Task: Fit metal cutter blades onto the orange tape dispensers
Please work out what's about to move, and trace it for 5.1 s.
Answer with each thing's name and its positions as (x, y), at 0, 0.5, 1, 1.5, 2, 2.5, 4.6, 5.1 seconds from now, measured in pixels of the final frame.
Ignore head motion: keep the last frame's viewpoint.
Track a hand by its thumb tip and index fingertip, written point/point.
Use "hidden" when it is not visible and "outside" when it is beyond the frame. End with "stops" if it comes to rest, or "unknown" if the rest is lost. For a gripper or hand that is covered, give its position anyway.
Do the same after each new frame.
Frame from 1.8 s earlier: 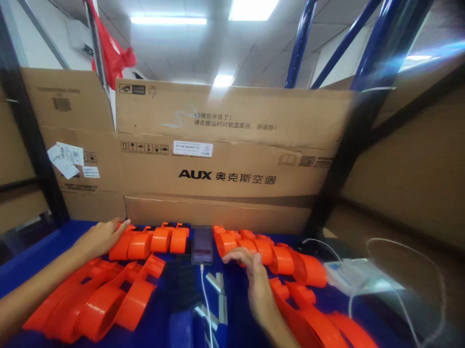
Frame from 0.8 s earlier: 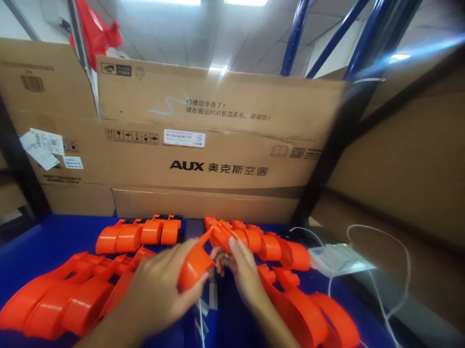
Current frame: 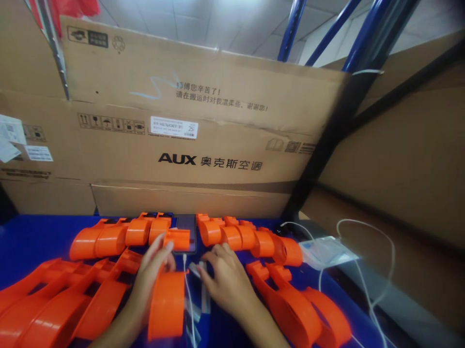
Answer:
orange tape dispenser: (168, 288) (163, 290) (168, 291) (177, 295) (179, 293) (180, 292) (173, 294) hidden
metal cutter blade: (195, 270) (195, 265) (196, 262) (209, 243) (213, 239) (210, 241) (186, 235) hidden
left hand: (175, 240)/(173, 245) (170, 236)/(168, 238) (173, 241)/(174, 235) (182, 248)/(183, 239) (185, 249)/(188, 241) (184, 247)/(187, 240) (181, 247)/(185, 242) unknown
right hand: (201, 262)/(203, 263) (202, 266)/(202, 269) (202, 256)/(199, 259) (216, 242)/(218, 228) (220, 238)/(218, 235) (214, 241)/(218, 247) (207, 257)/(198, 237) (185, 296)/(182, 289)

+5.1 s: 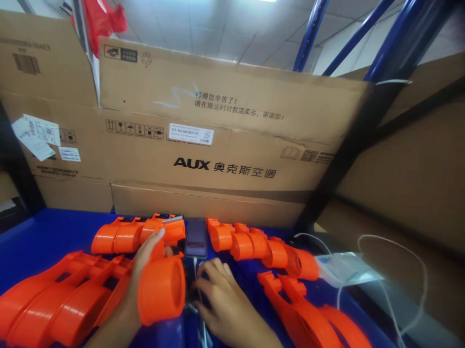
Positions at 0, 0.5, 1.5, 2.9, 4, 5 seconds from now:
orange tape dispenser: hidden hidden (201, 303) (194, 306) (184, 299) (184, 304)
metal cutter blade: hidden hidden (206, 246) (204, 249) (192, 237) (194, 241)
black plastic roller: hidden (202, 266) (210, 253) (207, 259) (191, 245) (194, 249)
right hand: (197, 300)/(193, 292) (212, 273)/(210, 271) (221, 260)/(220, 249) (219, 269)/(213, 259) (230, 255)/(229, 257) (230, 264)/(229, 265)

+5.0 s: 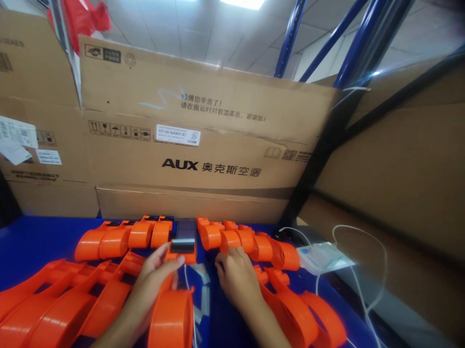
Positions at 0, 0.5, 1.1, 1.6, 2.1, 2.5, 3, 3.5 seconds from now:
orange tape dispenser: (173, 303) (172, 303) (177, 302) (182, 305) (184, 308) (184, 307) (185, 307) (187, 312)
metal cutter blade: (183, 241) (184, 241) (184, 241) (186, 246) (189, 249) (190, 250) (190, 250) (200, 258)
black plastic roller: (182, 248) (183, 249) (183, 249) (186, 254) (189, 259) (190, 258) (190, 258) (196, 268)
blue plastic side clip: hidden hidden (202, 258) (214, 269) (213, 278) (211, 277) stops
left hand: (187, 254)/(186, 249) (186, 255)/(186, 248) (188, 256)/(186, 246) (191, 260)/(188, 250) (195, 263)/(193, 255) (195, 264)/(192, 257) (195, 263)/(193, 254) (203, 277)/(188, 244)
right hand: (220, 261)/(219, 262) (216, 266)/(217, 270) (209, 252)/(213, 252) (208, 262)/(214, 264) (202, 268)/(210, 277) (205, 270)/(209, 278) (205, 272)/(204, 276) (216, 260)/(206, 240)

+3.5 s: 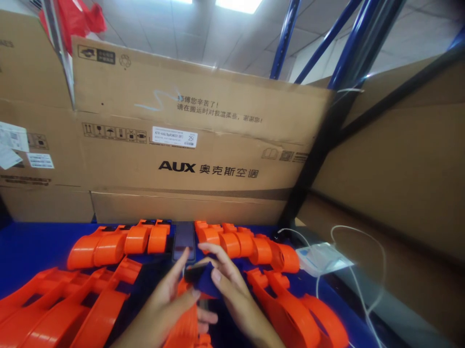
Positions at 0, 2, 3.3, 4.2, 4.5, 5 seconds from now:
orange tape dispenser: (185, 321) (152, 303) (179, 308) (197, 291) (198, 291) (184, 273)
blue plastic side clip: (207, 281) (146, 242) (177, 257) (180, 263) (181, 264) hidden
left hand: (201, 284)/(186, 249) (145, 239)/(167, 234) (177, 254)/(187, 245) (185, 266)/(181, 240) (186, 266)/(181, 239) (177, 270)/(176, 236)
right hand: (215, 266)/(204, 245) (186, 312)/(190, 324) (206, 260)/(205, 260) (204, 269)/(203, 254) (204, 269)/(203, 254) (195, 285)/(203, 251)

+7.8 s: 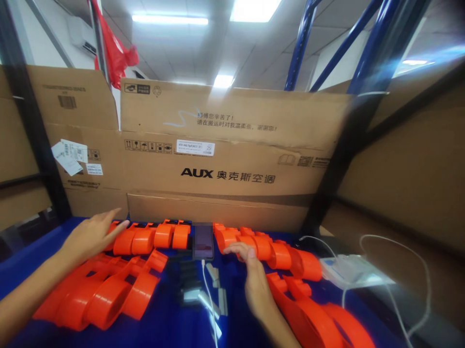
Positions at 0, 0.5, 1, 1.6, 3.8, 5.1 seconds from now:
orange tape dispenser: (116, 232) (106, 236) stops
orange tape dispenser: (143, 288) (143, 288) (151, 278) (209, 295) hidden (199, 280)
left hand: (127, 228)/(129, 215) (131, 315)/(169, 274) (135, 295)/(169, 257) (201, 323)/(230, 283) unknown
right hand: (252, 247)/(225, 250) (251, 249)/(226, 255) (249, 250)/(225, 254) (229, 251)/(225, 238) (228, 223)/(227, 224) (227, 235)/(228, 231)

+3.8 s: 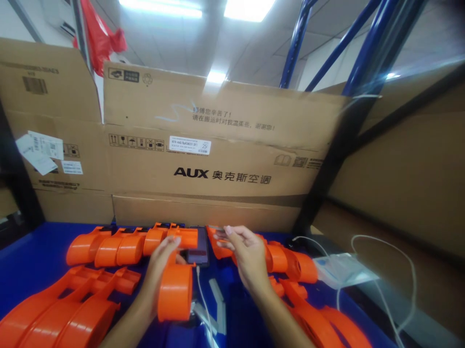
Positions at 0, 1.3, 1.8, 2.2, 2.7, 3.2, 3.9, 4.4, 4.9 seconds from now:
orange tape dispenser: hidden (195, 294) (192, 293) (191, 293) (192, 289) (188, 290) (177, 281) (170, 271) (181, 279)
metal cutter blade: (222, 234) (218, 240) (218, 240) (217, 242) (211, 237) (205, 238) (188, 229) (179, 224) (186, 227)
right hand: (226, 228)/(225, 229) (224, 241)/(225, 236) (224, 239)/(225, 235) (222, 241)/(222, 238) (222, 241)/(221, 236) (218, 245)/(214, 242) (208, 254)/(203, 246) (196, 301)/(193, 292) (216, 250)/(216, 246)

